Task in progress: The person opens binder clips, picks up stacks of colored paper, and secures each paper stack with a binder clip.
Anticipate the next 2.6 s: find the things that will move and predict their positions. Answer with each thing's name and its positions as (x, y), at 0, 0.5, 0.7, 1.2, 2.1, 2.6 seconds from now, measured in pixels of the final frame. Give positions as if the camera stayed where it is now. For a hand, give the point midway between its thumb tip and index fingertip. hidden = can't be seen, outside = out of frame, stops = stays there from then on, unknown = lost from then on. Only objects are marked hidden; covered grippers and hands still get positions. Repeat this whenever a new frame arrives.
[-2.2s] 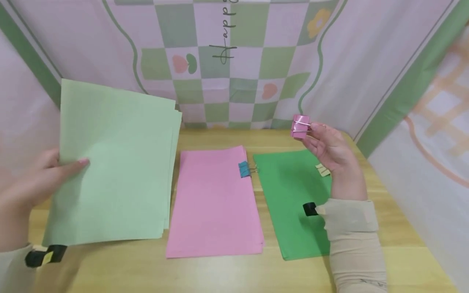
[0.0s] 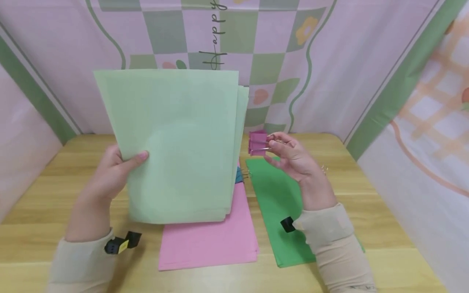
light green paper stack: (177, 147) (182, 148) (185, 148) (192, 150) (193, 154) (190, 157)
pink binder clip: (258, 143) (252, 146) (250, 147) (249, 146) (245, 147) (242, 149)
left hand: (160, 148) (165, 148) (167, 149) (174, 151) (179, 152) (175, 152)
right hand: (278, 141) (272, 143) (270, 143) (268, 142) (263, 143) (261, 145)

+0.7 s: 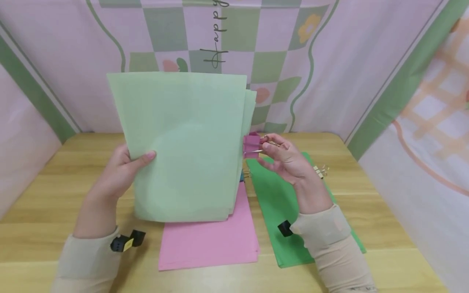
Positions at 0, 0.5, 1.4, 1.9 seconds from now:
light green paper stack: (185, 147) (193, 149) (194, 153) (191, 157)
left hand: (168, 148) (175, 150) (180, 151) (176, 151)

